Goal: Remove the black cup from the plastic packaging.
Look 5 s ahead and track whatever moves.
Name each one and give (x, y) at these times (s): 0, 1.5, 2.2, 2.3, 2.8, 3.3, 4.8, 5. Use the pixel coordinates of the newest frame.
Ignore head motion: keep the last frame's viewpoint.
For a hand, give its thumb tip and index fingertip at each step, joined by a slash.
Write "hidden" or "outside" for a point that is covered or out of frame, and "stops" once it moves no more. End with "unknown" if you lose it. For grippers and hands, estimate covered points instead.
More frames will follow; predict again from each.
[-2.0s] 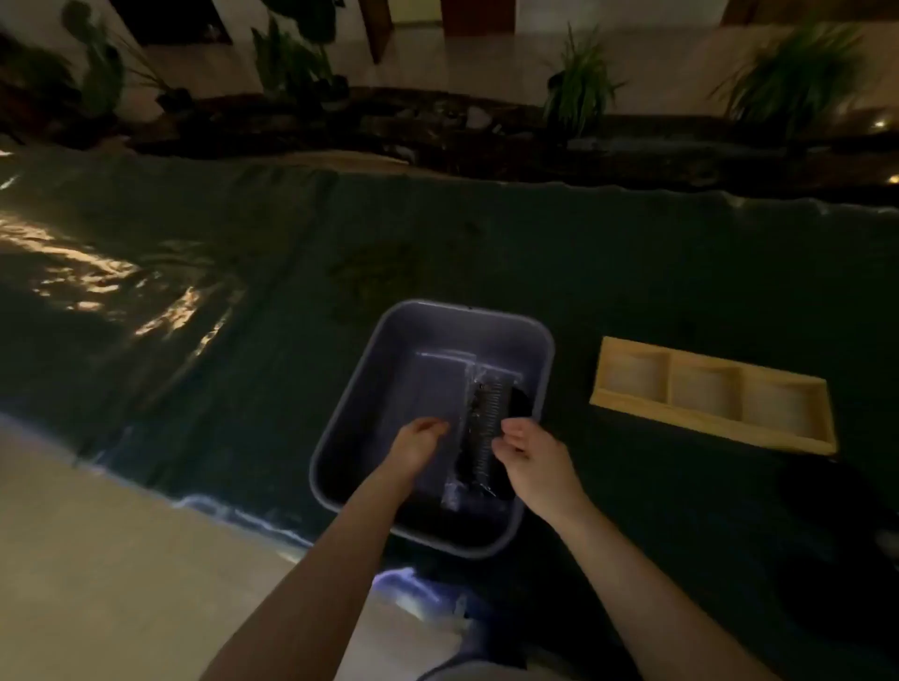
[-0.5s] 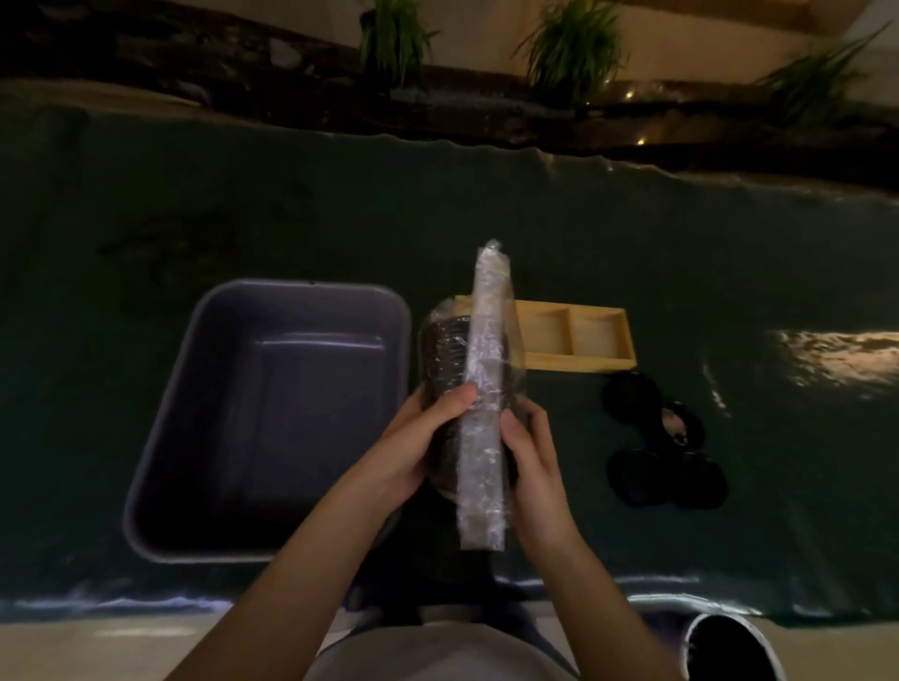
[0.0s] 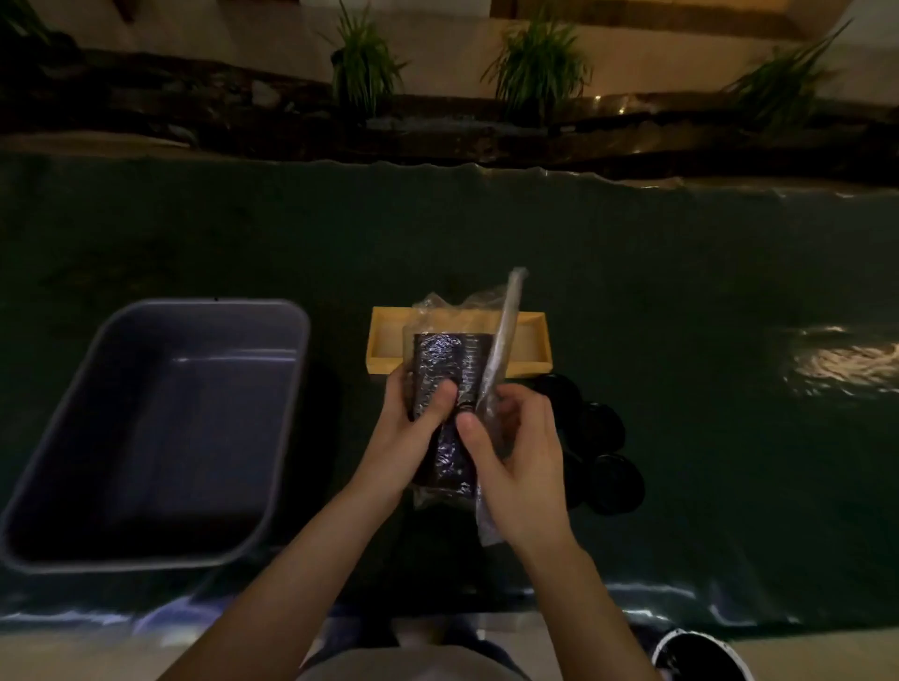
clear plastic bag: (464, 397) (418, 387) (420, 387) (427, 404) (455, 464) (463, 479) (431, 460) (432, 468)
ribbed stack of black lids: (449, 410) (355, 390) (349, 396) (378, 419) (409, 471) (447, 534) (408, 465) (408, 465)
left hand: (459, 386)/(427, 351) (361, 357)/(326, 328) (343, 364)/(336, 354) (362, 382)/(368, 382) (463, 432)/(470, 418) (444, 443)/(449, 436) (361, 452)/(371, 457) (394, 468)/(358, 428)
right hand: (467, 419)/(490, 393) (492, 369)/(498, 369) (511, 368)/(494, 378) (494, 368)/(478, 372) (461, 429)/(446, 429) (468, 440)/(458, 449) (437, 553)/(437, 530) (424, 583)/(438, 510)

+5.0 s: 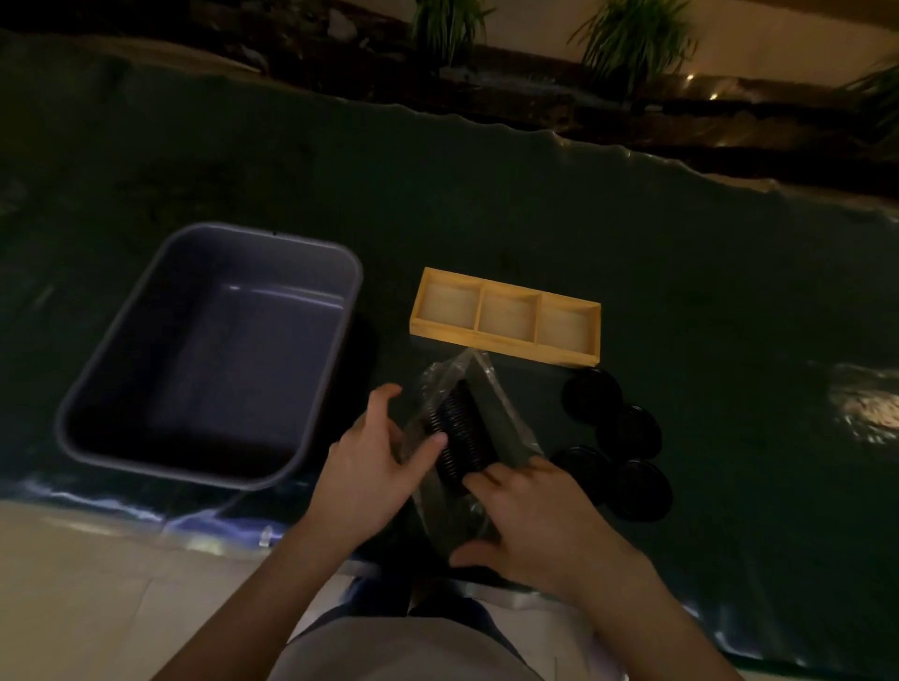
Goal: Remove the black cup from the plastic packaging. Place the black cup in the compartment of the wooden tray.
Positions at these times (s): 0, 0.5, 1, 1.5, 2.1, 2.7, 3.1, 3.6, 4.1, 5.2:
clear plastic bag: (471, 442) (469, 447) (478, 447) (472, 457) (478, 456) (457, 438) (424, 428) (468, 446) (498, 462) (498, 462)
ribbed stack of black lids: (461, 433) (461, 433) (461, 433) (461, 433) (476, 435) (513, 440) hidden (728, 432) (636, 356) hidden
left hand: (435, 436)/(403, 388) (399, 427)/(412, 401) (415, 433)/(428, 401) (415, 444)/(427, 409) (437, 451)/(428, 400) (415, 401)/(424, 392) (413, 353)/(421, 350) (532, 386)/(545, 381) (476, 367)/(446, 339) (475, 422)/(377, 307)
right hand: (448, 552)/(468, 484) (459, 516)/(490, 491) (466, 489)/(427, 401) (474, 482)/(424, 410) (464, 494)/(432, 436) (460, 502)/(423, 402) (472, 488)/(484, 368) (588, 481)/(621, 359) (543, 406)/(562, 344) (471, 398)/(538, 330)

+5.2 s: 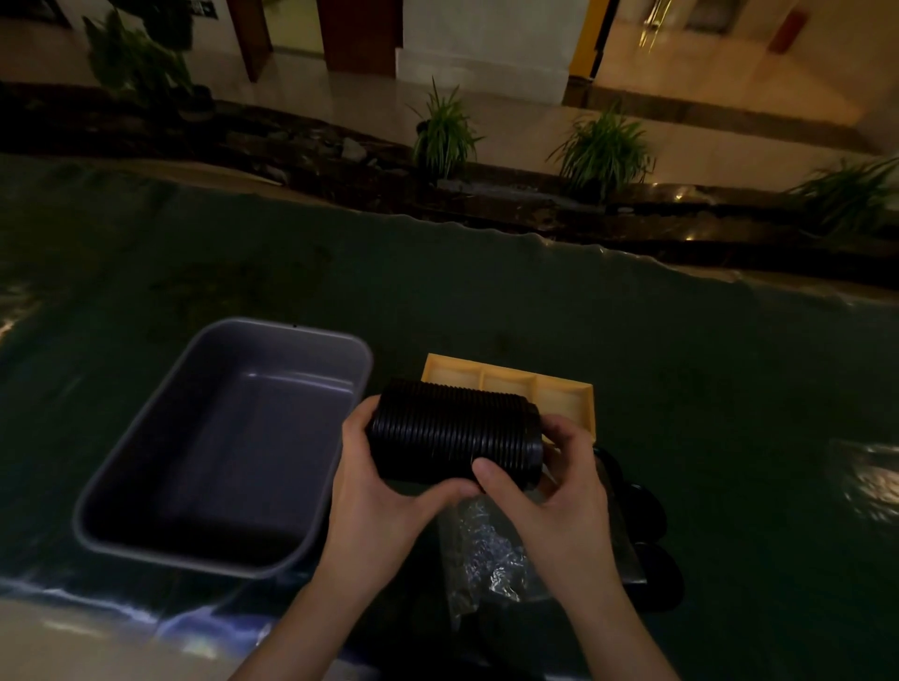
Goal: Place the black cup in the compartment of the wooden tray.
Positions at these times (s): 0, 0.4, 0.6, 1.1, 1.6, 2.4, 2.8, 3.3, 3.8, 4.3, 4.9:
ribbed stack of black lids: (457, 435) (458, 440) (454, 438) (425, 429) (389, 413) (407, 391) (433, 380) (513, 386) (503, 382) (479, 363) (499, 368)
short stack of black lids: hidden hidden hidden (517, 434) (496, 400) (453, 384) stops
short stack of black lids: hidden hidden hidden hidden hidden hidden hidden hidden (548, 396) (514, 393) (509, 389)
left hand: (482, 496)/(397, 395) (482, 503)/(397, 401) (477, 496)/(396, 398) (464, 485)/(394, 393) (421, 455)/(357, 393) (432, 412)/(381, 372) (458, 398)/(404, 359) (517, 408)/(506, 360) (518, 406)/(502, 361) (496, 386)/(477, 353) (502, 397)/(489, 359)
right hand: (478, 473)/(533, 412) (475, 489)/(541, 411) (488, 471)/(543, 416) (486, 455)/(530, 403) (509, 402)/(515, 392) (465, 382)/(484, 381) (486, 368)/(482, 373) (511, 392)/(538, 387) (549, 409)/(571, 392) (523, 389)/(529, 400) (540, 365)/(527, 376)

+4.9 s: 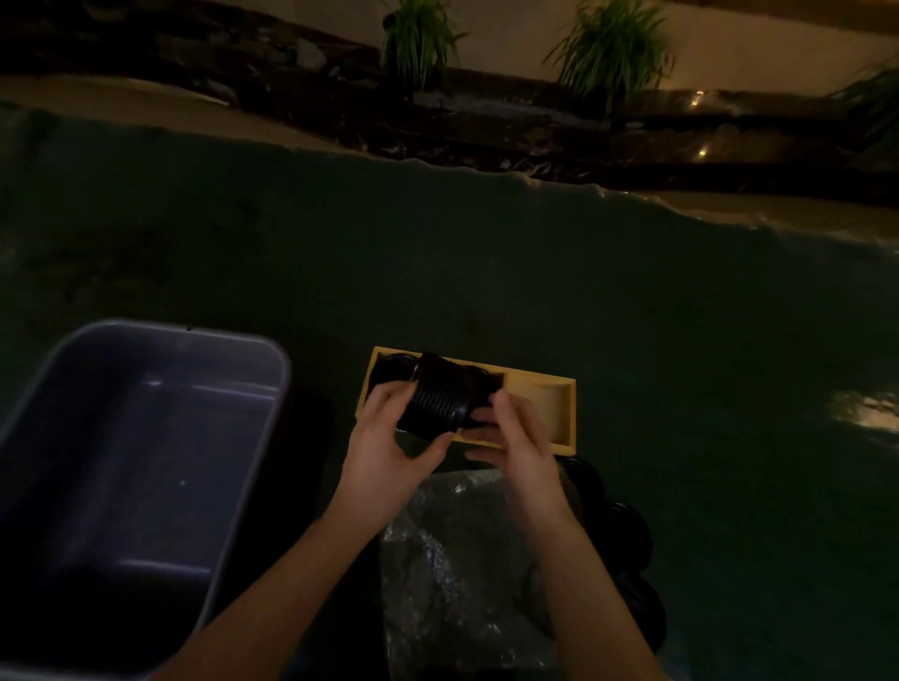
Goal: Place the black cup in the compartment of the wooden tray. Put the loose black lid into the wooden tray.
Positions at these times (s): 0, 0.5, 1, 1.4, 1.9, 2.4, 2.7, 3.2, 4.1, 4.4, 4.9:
ribbed stack of black lids: (442, 397) (513, 432) (542, 403) stops
black cup lid: hidden hidden (555, 597) (555, 597) (555, 597) (555, 597) (555, 597) (555, 597) (545, 557) (538, 547) (536, 548)
black cup lid: (639, 611) (639, 611) (639, 611) (639, 611) (639, 611) (639, 611) (639, 611) (639, 611) (623, 629) (645, 604) (556, 556)
left hand: (446, 438)/(428, 385) (496, 467)/(497, 411) (506, 426)/(496, 406) (460, 441)/(460, 422) (456, 501)/(459, 477) (605, 552)/(613, 540) (662, 583)/(663, 581) (590, 584)/(586, 563) (536, 543)/(541, 531) (531, 541)/(546, 519) (540, 546)/(542, 515)
right hand: (497, 393)/(484, 399) (526, 439)/(524, 422) (556, 401)/(571, 407) (549, 408)/(586, 404) (619, 502)/(615, 508) (667, 667)/(664, 670) outside (652, 675)/outside (649, 660)/(655, 666) (659, 630)/(660, 638) (599, 570)/(605, 614)

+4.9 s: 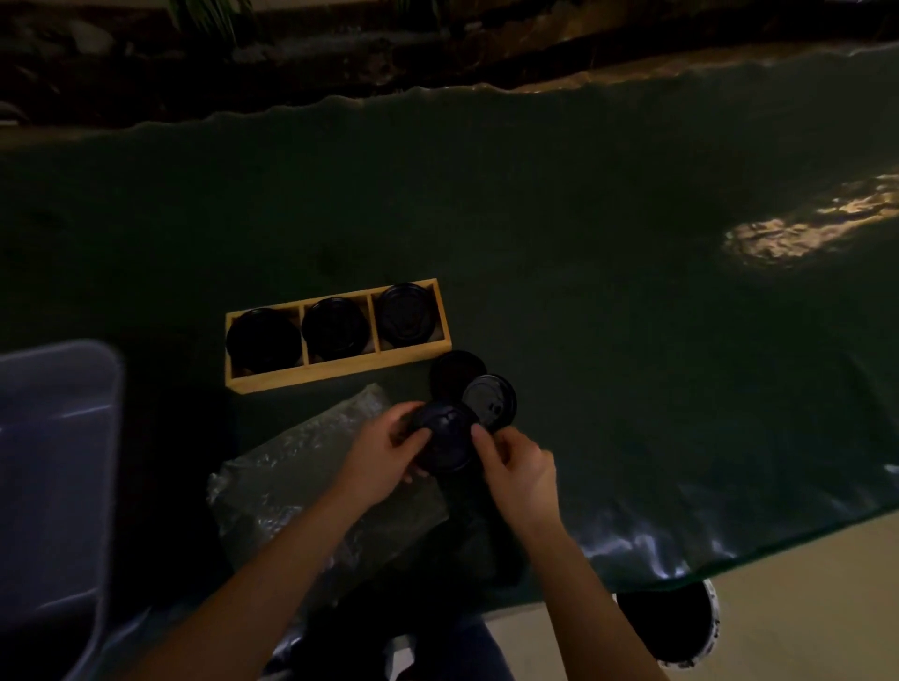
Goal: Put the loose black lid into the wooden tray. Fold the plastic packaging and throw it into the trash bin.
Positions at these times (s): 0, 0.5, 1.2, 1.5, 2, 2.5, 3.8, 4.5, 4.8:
clear plastic bag: (320, 489) (320, 489) (320, 489) (320, 489) (320, 489) (320, 489) (320, 489) (323, 511) (326, 509)
black cup lid: (438, 438) (406, 419) (409, 410) (396, 408) (416, 391) (418, 370) hidden hidden hidden
black cup lid: (445, 435) (405, 416) (409, 407) (395, 406) (413, 387) (415, 367) hidden hidden hidden
black cup lid: (487, 402) (486, 407) (409, 398) (391, 397) (405, 374) (407, 354) hidden hidden hidden
black cup lid: (457, 376) (457, 376) (457, 376) (460, 385) (416, 382) (413, 361) (392, 319) stops
left hand: (428, 432)/(426, 406) (385, 413)/(377, 385) (394, 411)/(386, 385) (377, 411)/(370, 384) (407, 375)/(396, 362) (407, 372)/(382, 339) (316, 431)/(320, 421) (247, 519)/(249, 531) (250, 521)/(236, 519)
right hand: (481, 430)/(496, 463) (509, 411)/(516, 409) (477, 377)/(493, 387) (485, 395)/(488, 395) (446, 399)/(452, 391) (438, 365)/(441, 357) (416, 377)/(420, 381) (432, 510)/(439, 520) (449, 511)/(448, 513)

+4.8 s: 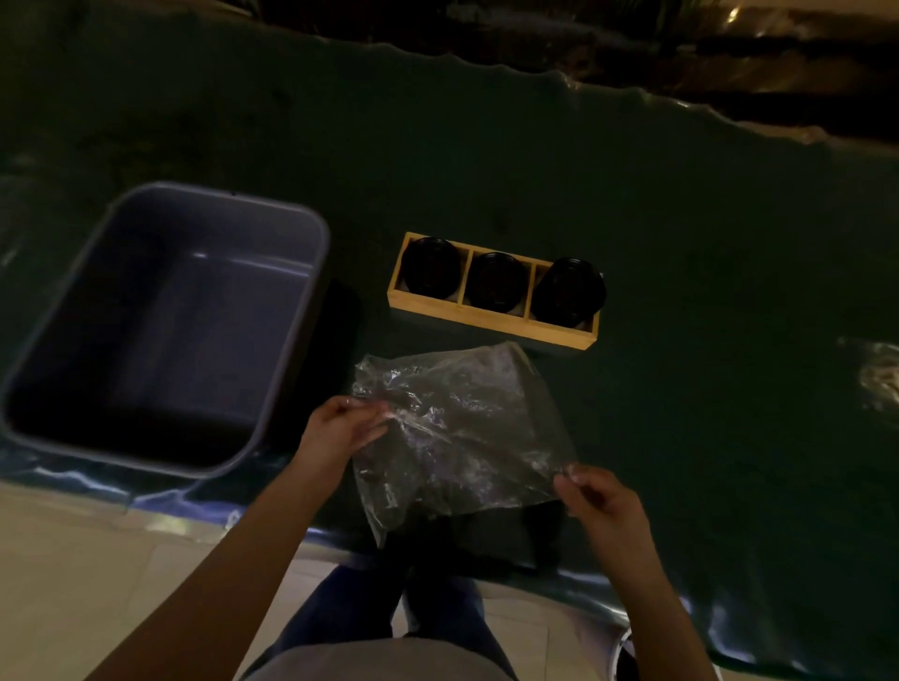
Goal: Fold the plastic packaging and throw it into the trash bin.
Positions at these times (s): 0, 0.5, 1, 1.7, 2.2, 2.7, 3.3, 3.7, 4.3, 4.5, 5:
clear plastic bag: (458, 433) (474, 380) (472, 357) (478, 287) (486, 320) (499, 307) (492, 315) (492, 258) (479, 300) (482, 311) (472, 261)
left hand: (377, 415)/(367, 408) (356, 268)/(380, 283) (283, 154)/(356, 209) (306, 199)/(331, 208) (320, 182)/(348, 188) (343, 284)/(363, 319) (351, 247)/(372, 261) (309, 191)/(343, 215) (311, 232)/(316, 229) (281, 208)/(329, 227) (460, 265)/(470, 264)
right hand: (555, 487)/(556, 488) (570, 494)/(571, 491) (604, 485)/(601, 488) (586, 442)/(594, 414) (608, 239)/(597, 236) (654, 229)/(629, 232) (657, 200)/(620, 229) (629, 259)/(609, 286) (699, 250)/(642, 283) (616, 296)/(633, 228) outside

